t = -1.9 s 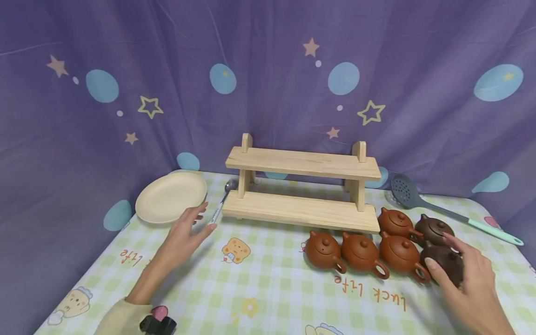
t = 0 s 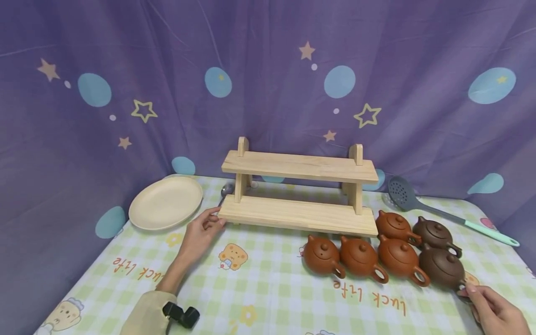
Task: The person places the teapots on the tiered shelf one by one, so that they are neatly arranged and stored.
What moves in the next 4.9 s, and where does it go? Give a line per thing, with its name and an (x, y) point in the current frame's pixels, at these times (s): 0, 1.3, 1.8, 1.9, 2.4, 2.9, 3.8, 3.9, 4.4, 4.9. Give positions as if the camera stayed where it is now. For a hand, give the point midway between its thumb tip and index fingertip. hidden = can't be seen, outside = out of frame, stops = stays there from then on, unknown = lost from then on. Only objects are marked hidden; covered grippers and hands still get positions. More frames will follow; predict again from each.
dark brown clay teapot: (442, 267) (444, 267) (450, 266) (451, 265) (445, 254) (428, 240) (397, 221) (392, 219) (372, 208) (355, 198)
right hand: (461, 289) (466, 290) (475, 287) (477, 285) (470, 275) (452, 263) (421, 238) (416, 236) (392, 223) (373, 211)

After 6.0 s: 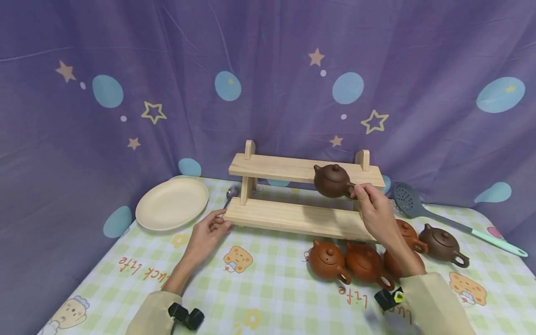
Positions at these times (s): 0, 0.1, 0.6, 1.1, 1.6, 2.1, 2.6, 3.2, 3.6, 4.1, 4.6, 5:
dark brown clay teapot: (332, 181) (329, 180) (316, 173) (301, 168) (288, 163) (278, 162) stops
right hand: (348, 191) (344, 190) (330, 182) (314, 175) (298, 170) (288, 169) (286, 168) (321, 180) (360, 199) (390, 221) (421, 252) (426, 272)

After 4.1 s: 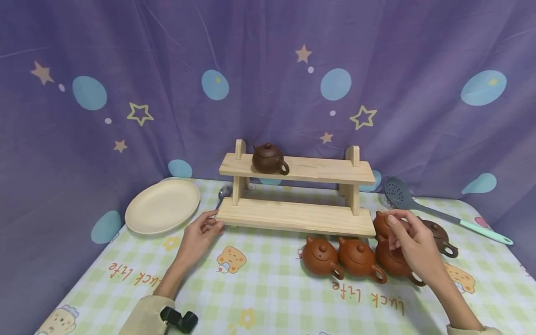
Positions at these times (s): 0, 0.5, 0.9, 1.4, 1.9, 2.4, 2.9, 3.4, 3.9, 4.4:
reddish-brown clay teapot: (394, 260) (394, 260) (394, 260) (394, 260) (394, 254) (394, 255) (397, 255) (399, 257) (399, 252) (391, 239)
right hand: (381, 216) (411, 245) (417, 265) (414, 270) (411, 275) (411, 276) (415, 277) (421, 276) (422, 271) (414, 259)

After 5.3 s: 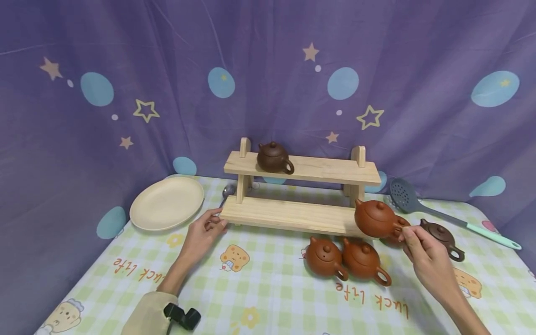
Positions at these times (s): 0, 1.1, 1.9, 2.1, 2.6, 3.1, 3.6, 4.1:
reddish-brown clay teapot: (375, 219) (351, 190) (331, 173) (326, 170) (315, 163) (311, 162) stops
right hand: (396, 235) (368, 204) (345, 182) (339, 180) (326, 173) (321, 170) (319, 169) (333, 174)

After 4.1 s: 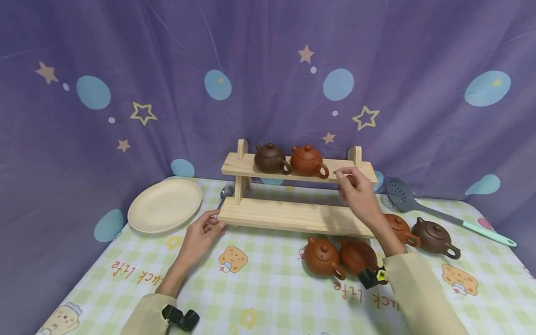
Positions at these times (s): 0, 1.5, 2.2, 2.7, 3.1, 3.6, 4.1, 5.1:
right hand: (329, 174) (378, 235) (380, 257) (378, 266) (374, 270) (372, 273) (374, 274) (384, 269)

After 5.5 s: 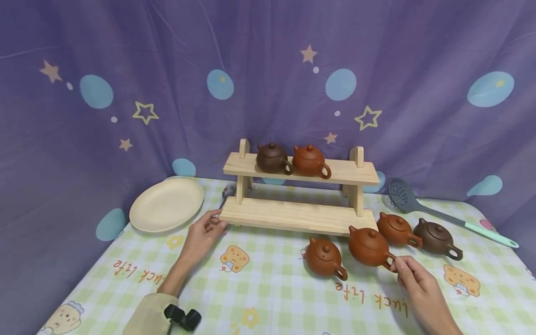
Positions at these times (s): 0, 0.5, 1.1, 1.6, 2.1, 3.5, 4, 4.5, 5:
reddish-brown clay teapot: (369, 247) (368, 232) (361, 213) (357, 202) (355, 191) (349, 171) (347, 166) stops
right hand: (387, 263) (388, 250) (379, 230) (375, 219) (372, 206) (364, 182) (360, 175) (359, 172) (361, 170)

